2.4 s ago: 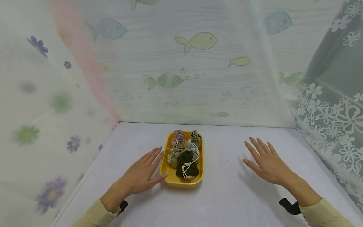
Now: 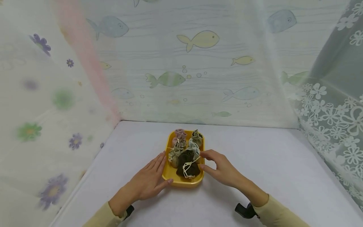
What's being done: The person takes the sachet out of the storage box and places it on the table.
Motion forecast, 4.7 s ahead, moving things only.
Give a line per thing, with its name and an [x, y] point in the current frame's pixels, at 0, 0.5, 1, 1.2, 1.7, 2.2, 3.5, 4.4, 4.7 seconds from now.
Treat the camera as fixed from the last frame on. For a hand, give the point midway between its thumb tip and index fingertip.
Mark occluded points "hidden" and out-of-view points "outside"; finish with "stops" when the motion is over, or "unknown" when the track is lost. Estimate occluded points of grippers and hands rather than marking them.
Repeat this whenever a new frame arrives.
dark brown sachet: [188, 166] [188, 166] [187, 168] [187, 168] [189, 163] [195, 154] [229, 132] [245, 130] [246, 133]
right hand: [198, 160] [190, 162] [187, 167] [187, 165] [188, 160] [196, 153] [231, 131] [246, 126] [247, 128]

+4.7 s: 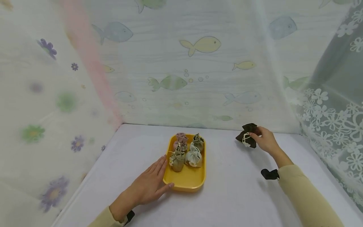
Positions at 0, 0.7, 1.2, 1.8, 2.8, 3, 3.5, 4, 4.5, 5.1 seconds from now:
pale blue-white sachet: [194, 157] [194, 157] [194, 157] [194, 157] [194, 157] [194, 157] [194, 156] [195, 156] [197, 150] [210, 140]
right hand: [249, 132] [251, 135] [254, 139] [237, 146] [199, 153] [195, 153] [191, 154] [194, 155] [195, 148] [208, 137]

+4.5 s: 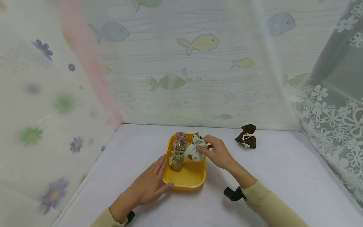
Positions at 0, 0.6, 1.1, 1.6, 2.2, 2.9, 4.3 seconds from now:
pale blue-white sachet: [195, 150] [208, 139] [220, 131] [225, 129] [224, 137] stops
right hand: [195, 147] [208, 136] [221, 127] [226, 127] [225, 133] [233, 130] [205, 147]

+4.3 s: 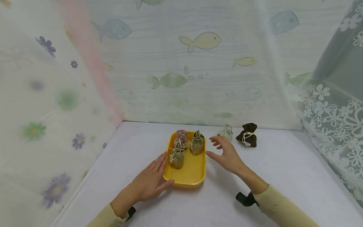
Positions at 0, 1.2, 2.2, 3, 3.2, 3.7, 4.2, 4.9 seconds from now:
tan sachet with white flower: [177, 158] [177, 158] [180, 158] [211, 145] [222, 144] [241, 143] [243, 146] [243, 146]
right hand: [206, 146] [177, 151] [178, 150] [210, 140] [221, 138] [241, 136] [243, 140] [250, 138]

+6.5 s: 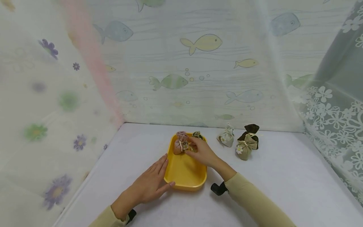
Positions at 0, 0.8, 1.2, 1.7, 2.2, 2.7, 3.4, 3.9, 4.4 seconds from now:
pink sachet: [180, 144] [182, 147] [186, 150] [199, 150] [232, 150] [248, 158] stops
right hand: [185, 144] [181, 143] [183, 141] [198, 141] [232, 141] [249, 147] [252, 148] [243, 144] [210, 144]

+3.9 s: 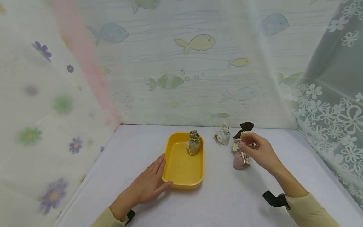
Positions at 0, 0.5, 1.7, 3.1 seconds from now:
olive green sachet: [193, 144] [193, 144] [194, 147] [216, 143]
right hand: [238, 142] [206, 142] [193, 140] [216, 137]

